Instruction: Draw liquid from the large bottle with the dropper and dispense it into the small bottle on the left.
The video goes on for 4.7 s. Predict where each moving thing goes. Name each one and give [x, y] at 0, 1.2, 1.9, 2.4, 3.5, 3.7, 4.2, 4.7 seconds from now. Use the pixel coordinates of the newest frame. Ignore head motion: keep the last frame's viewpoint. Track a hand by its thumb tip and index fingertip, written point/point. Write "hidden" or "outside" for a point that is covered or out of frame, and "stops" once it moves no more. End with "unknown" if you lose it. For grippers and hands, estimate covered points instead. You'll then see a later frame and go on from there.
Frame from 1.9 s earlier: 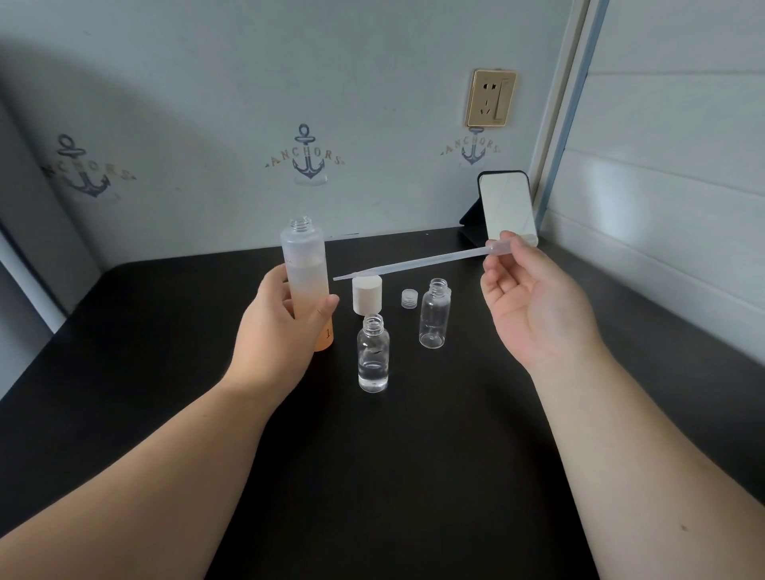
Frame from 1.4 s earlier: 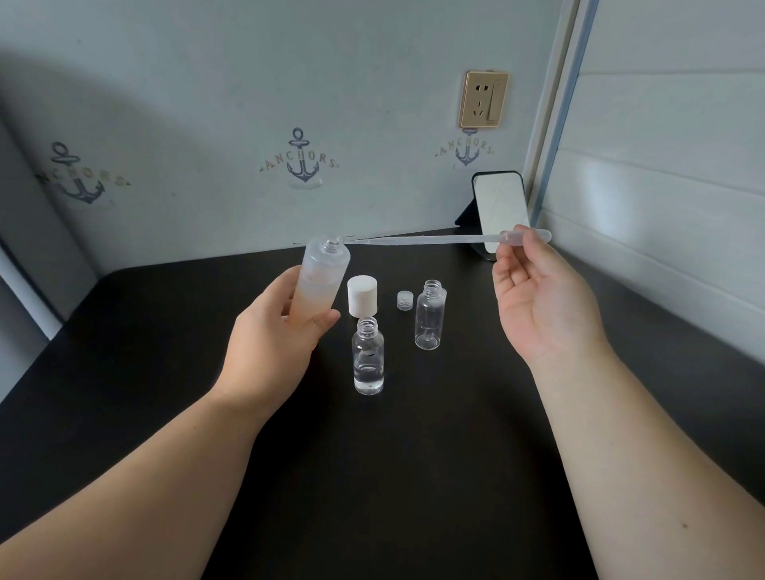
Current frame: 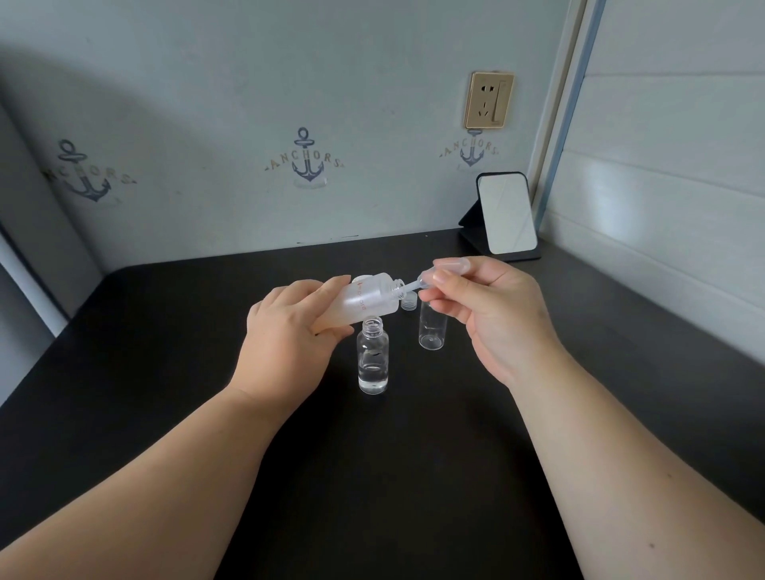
large frosted orange-tinted bottle: [347, 305] [311, 284] stops
plastic dropper: [399, 291] [460, 254] [469, 277] [469, 275] [464, 280] [463, 281] [462, 282] [468, 271]
left hand: [342, 326]/[341, 275] [327, 300]/[312, 278] [336, 302]/[293, 268] [331, 318]/[336, 310] [378, 375]/[385, 349] [380, 374]/[387, 346] [381, 375]/[388, 344] [386, 374]/[369, 359]
right hand: [435, 275]/[434, 268] [533, 243]/[527, 241] [528, 239]/[526, 243] [526, 233]/[527, 239] [517, 238]/[517, 237] [517, 239]/[515, 234] [517, 242]/[514, 234] [537, 237]/[532, 234]

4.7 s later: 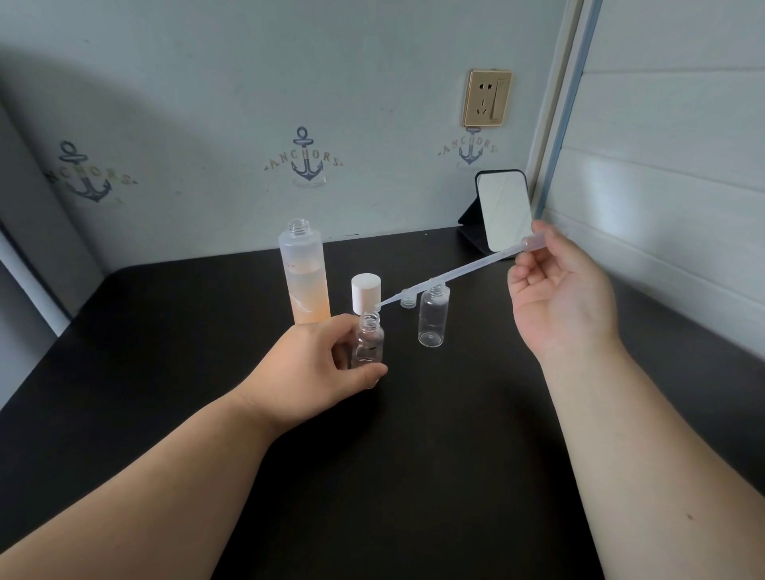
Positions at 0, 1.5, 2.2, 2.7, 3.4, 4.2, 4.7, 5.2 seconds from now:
large frosted orange-tinted bottle: [306, 282] [325, 289] [344, 304] [347, 304] [335, 301] [317, 287] stops
plastic dropper: [466, 268] [455, 238] [423, 272] [398, 289] [448, 255] [465, 271] stops
left hand: [385, 371]/[368, 355] [336, 314]/[328, 271] [335, 327]/[335, 275] [338, 328]/[340, 274] [331, 324]/[324, 272] [339, 306]/[305, 272] [314, 303]/[301, 274] [367, 343]/[360, 317]
right hand: [534, 234]/[529, 230] [526, 233]/[521, 227] [464, 258]/[464, 248] [432, 276]/[429, 269] [515, 235]/[508, 228] [531, 234]/[524, 232] [526, 230]/[521, 229] [524, 231]/[523, 234]

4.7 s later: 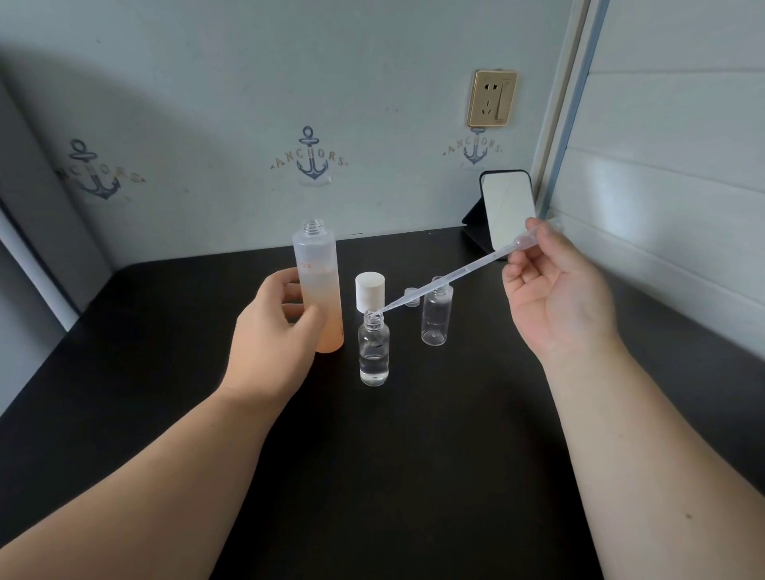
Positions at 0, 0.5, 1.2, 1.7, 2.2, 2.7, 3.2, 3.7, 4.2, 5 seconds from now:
large frosted orange-tinted bottle: [319, 286] [318, 282] [318, 282] [318, 282] [318, 282] [318, 282] [320, 285] [331, 289] [338, 297] [350, 303]
plastic dropper: [470, 268] [469, 268] [470, 270] [472, 270] [472, 269] [470, 258] [457, 249] [459, 237] [458, 255] [406, 284]
left hand: [319, 301]/[306, 271] [370, 340]/[364, 314] [387, 369]/[387, 334] [388, 368]/[387, 337] [387, 370]/[388, 338] [375, 334]/[368, 318] [341, 302]/[311, 266] [347, 313]/[338, 274] [333, 321]/[324, 273] [342, 324]/[339, 274]
right hand: [529, 230]/[525, 228] [527, 231]/[527, 233] [529, 230]/[526, 225] [527, 232]/[528, 226] [526, 235]/[525, 227] [536, 233]/[529, 230] [531, 234]/[524, 230] [538, 229]/[531, 227] [517, 237]/[517, 234] [450, 270]/[441, 261]

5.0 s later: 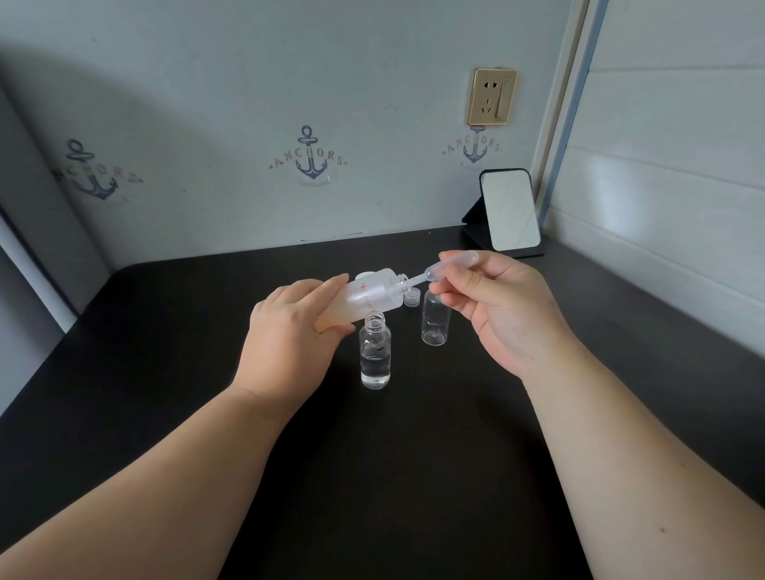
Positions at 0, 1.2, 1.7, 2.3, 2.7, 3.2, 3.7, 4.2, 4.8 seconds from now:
large frosted orange-tinted bottle: [350, 304] [316, 281] stops
plastic dropper: [406, 285] [466, 253] [469, 270] [471, 269] [470, 268] [472, 269] [471, 270] [471, 272] [469, 265]
small clear bottle with liquid: [375, 353] [375, 353] [375, 353] [375, 353] [375, 350] [370, 339] [369, 338] [369, 339] [370, 345]
left hand: [342, 325]/[339, 274] [333, 299]/[314, 274] [338, 299]/[301, 270] [324, 313]/[327, 287] [390, 371]/[378, 326] [382, 362]/[381, 318] [380, 361]/[379, 318] [380, 364]/[376, 319] [385, 366]/[373, 320]
right hand: [451, 270]/[441, 261] [536, 230]/[529, 235] [531, 232]/[526, 238] [529, 229]/[521, 231] [529, 230]/[521, 229] [528, 232]/[525, 232] [525, 234]/[523, 231] [525, 235]/[523, 230] [533, 234]/[527, 231]

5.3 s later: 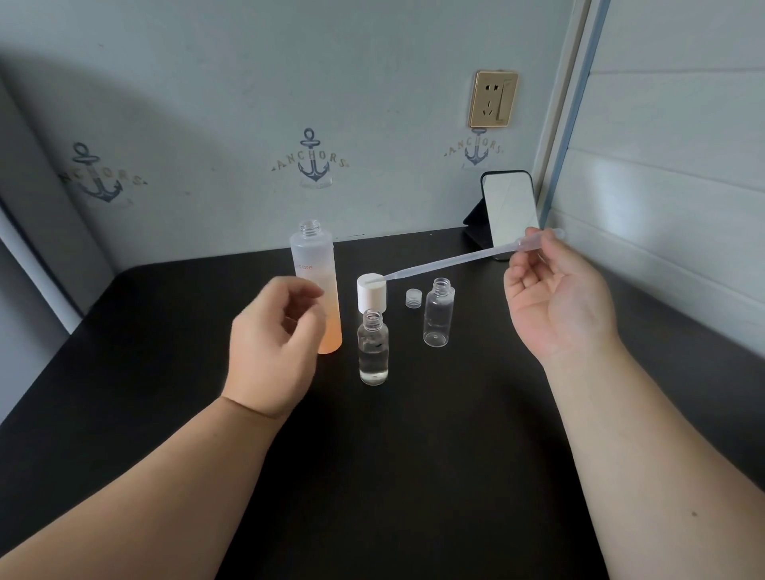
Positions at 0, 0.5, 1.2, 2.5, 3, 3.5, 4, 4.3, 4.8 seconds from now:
large frosted orange-tinted bottle: [317, 277] [318, 286] [331, 292] [352, 304] [345, 300] [332, 296] [320, 286] stops
plastic dropper: [471, 256] [458, 255] [462, 240] [402, 289] [429, 268] [461, 253] [470, 260] [468, 269] [469, 269]
left hand: [315, 310]/[322, 293] [341, 305]/[308, 270] [341, 316]/[330, 273] [343, 327]/[342, 276] [335, 325]/[331, 273] [326, 321]/[316, 270] [337, 308]/[319, 277] [343, 307]/[309, 272] [325, 302]/[302, 273]
right hand: [532, 237]/[525, 237] [525, 237]/[518, 236] [538, 232]/[529, 229] [436, 277]/[430, 270] [482, 250]/[471, 250] [529, 237]/[521, 236] [534, 237]/[526, 239] [529, 237]/[524, 239] [526, 234]/[522, 237]

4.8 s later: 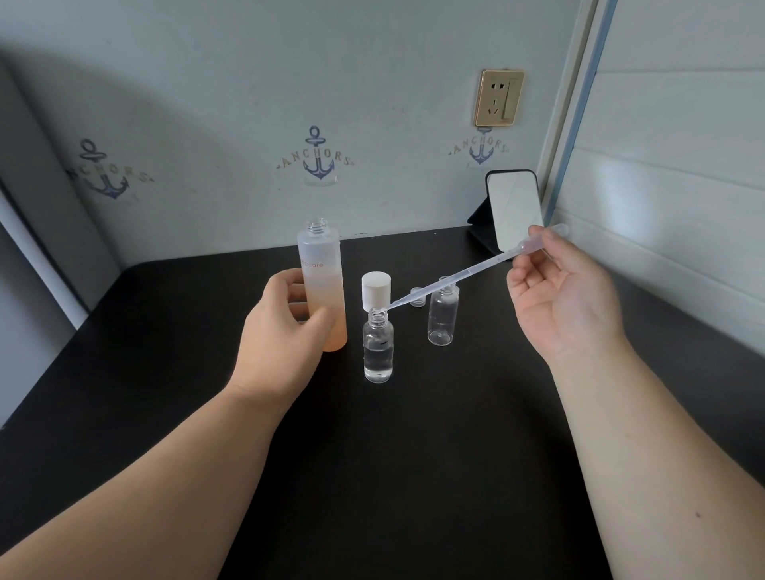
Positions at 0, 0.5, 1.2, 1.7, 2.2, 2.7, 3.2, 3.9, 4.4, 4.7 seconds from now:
large frosted orange-tinted bottle: [324, 285] [323, 281] [323, 281] [323, 281] [323, 281] [323, 281] [323, 283] [340, 290] [344, 295] [355, 300]
plastic dropper: [475, 268] [476, 269] [477, 269] [477, 269] [475, 273] [470, 263] [473, 257] [466, 237] [461, 257] [432, 274]
left hand: [331, 299]/[307, 271] [391, 338]/[374, 317] [391, 355]/[382, 343] [391, 355]/[384, 341] [393, 360]/[386, 340] [366, 317]/[366, 308] [347, 303]/[304, 261] [353, 316]/[345, 272] [332, 320]/[328, 270] [339, 325]/[340, 274]
right hand: [532, 233]/[528, 236] [533, 234]/[525, 235] [534, 232]/[532, 232] [530, 234]/[530, 232] [531, 237]/[530, 233] [539, 238]/[531, 235] [535, 238]/[526, 237] [542, 231]/[535, 230] [517, 240]/[518, 239] [474, 258]/[474, 252]

